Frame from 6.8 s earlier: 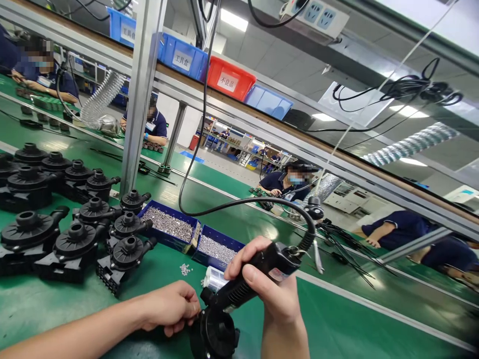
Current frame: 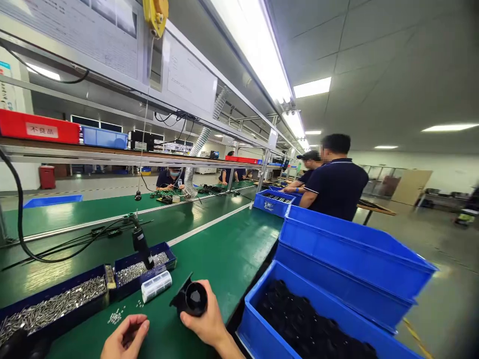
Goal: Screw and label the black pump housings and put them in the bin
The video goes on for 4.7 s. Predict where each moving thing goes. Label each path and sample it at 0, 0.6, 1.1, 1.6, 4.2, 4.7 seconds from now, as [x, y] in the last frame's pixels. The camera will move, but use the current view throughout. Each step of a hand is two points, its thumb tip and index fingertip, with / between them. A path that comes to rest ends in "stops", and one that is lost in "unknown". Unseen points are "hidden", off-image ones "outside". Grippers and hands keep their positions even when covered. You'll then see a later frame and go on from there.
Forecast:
black electric screwdriver: [142, 247] [142, 247] [142, 247] [142, 247] [151, 264] [143, 270]
black pump housing: [191, 298] [212, 266] stops
black pump housing: hidden hidden [129, 347] [155, 330] hidden [161, 326]
right hand: [185, 321]/[195, 292] [224, 274]/[204, 274] [162, 249]/[165, 243] [141, 233]/[148, 222] [143, 256]/[147, 246] [135, 264]/[139, 253]

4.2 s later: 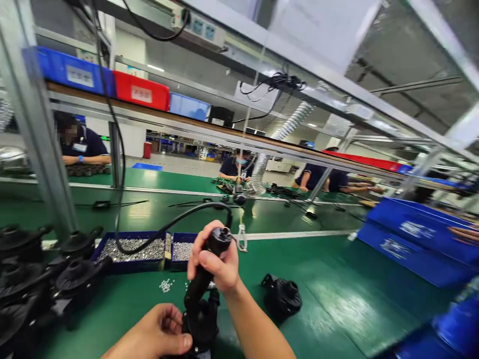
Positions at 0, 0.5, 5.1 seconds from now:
black electric screwdriver: [207, 267] [196, 269] [212, 263]
right hand: [200, 254]/[206, 239] [189, 259]/[196, 244] [191, 254]/[199, 246]

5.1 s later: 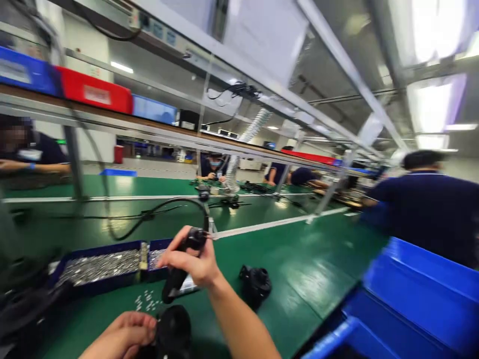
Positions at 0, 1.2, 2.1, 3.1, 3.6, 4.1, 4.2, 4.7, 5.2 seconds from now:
black electric screwdriver: [182, 265] [162, 275] [163, 275] [167, 270] [170, 269] [174, 268] [172, 266] [159, 275] [155, 278]
black pump housing: [172, 334] [142, 348] [148, 343] hidden hidden [159, 324] [148, 327] [133, 339] [130, 340]
left hand: [154, 335]/[154, 340] [147, 337]/[152, 331] [118, 307]/[137, 305] unknown
right hand: [158, 259]/[168, 250] [147, 285]/[157, 269] [139, 277]/[151, 267] [143, 268]/[156, 268] unknown

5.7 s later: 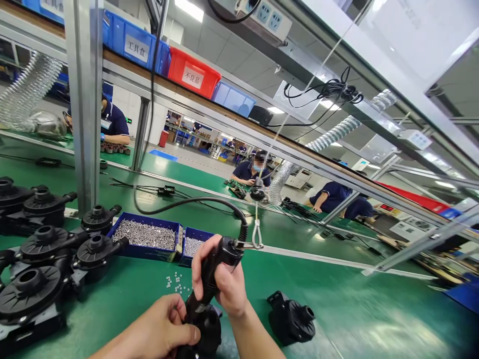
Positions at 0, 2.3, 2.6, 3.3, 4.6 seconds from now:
black electric screwdriver: [216, 271] hidden [228, 288] [225, 284] [229, 293]
black pump housing: [201, 334] hidden [229, 346] [207, 340] [219, 357]

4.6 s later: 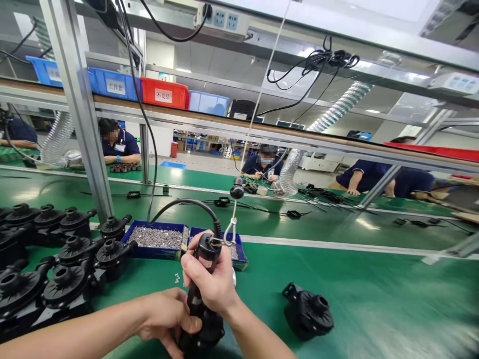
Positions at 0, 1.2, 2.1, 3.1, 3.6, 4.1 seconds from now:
black electric screwdriver: [202, 273] [204, 274] [214, 279] [212, 264] stops
black pump housing: [202, 331] [203, 328] [208, 322] stops
left hand: [204, 337]/[200, 315] [209, 329]/[204, 316] [202, 303]/[197, 306] unknown
right hand: [182, 257]/[190, 252] [190, 281]/[187, 258] [202, 301]/[204, 276] [183, 276]/[196, 258] [189, 264]/[199, 262] [191, 273]/[198, 263]

